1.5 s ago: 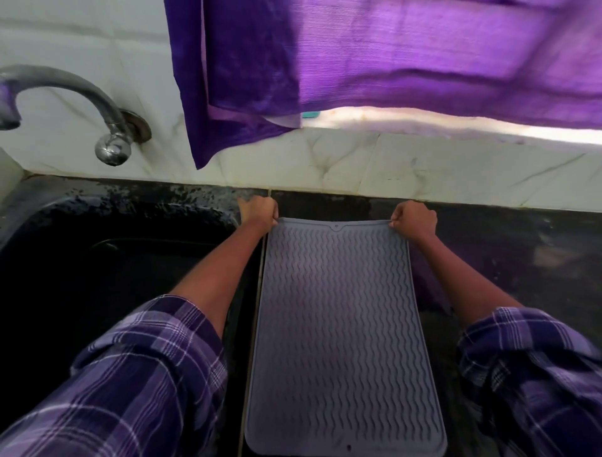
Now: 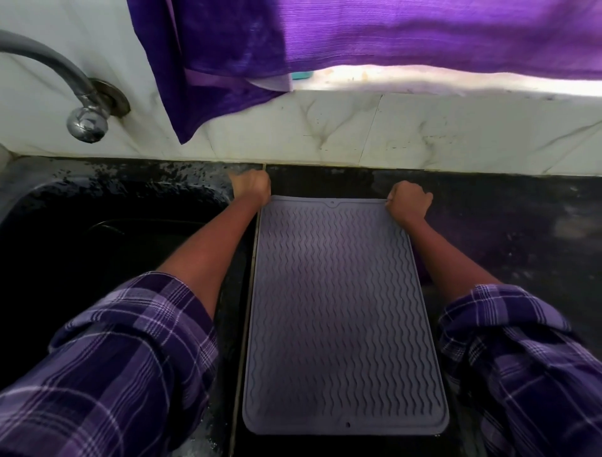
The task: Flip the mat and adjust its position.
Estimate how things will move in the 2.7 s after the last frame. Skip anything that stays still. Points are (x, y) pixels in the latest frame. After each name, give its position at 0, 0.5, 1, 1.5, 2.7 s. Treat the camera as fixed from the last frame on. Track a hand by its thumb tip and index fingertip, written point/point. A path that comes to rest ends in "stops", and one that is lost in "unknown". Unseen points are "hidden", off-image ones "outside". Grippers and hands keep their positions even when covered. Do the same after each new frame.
gray ribbed silicone mat: (340, 302) (339, 301) (345, 333) (341, 329) (337, 343)
left hand: (262, 192)/(263, 192) (274, 255)/(272, 248) (280, 415)/(277, 394) (269, 408)/(272, 392) (265, 423)/(269, 403)
right hand: (396, 198)/(393, 200) (388, 252)/(400, 242) (364, 437)/(378, 411) (367, 420)/(369, 402) (367, 429)/(369, 420)

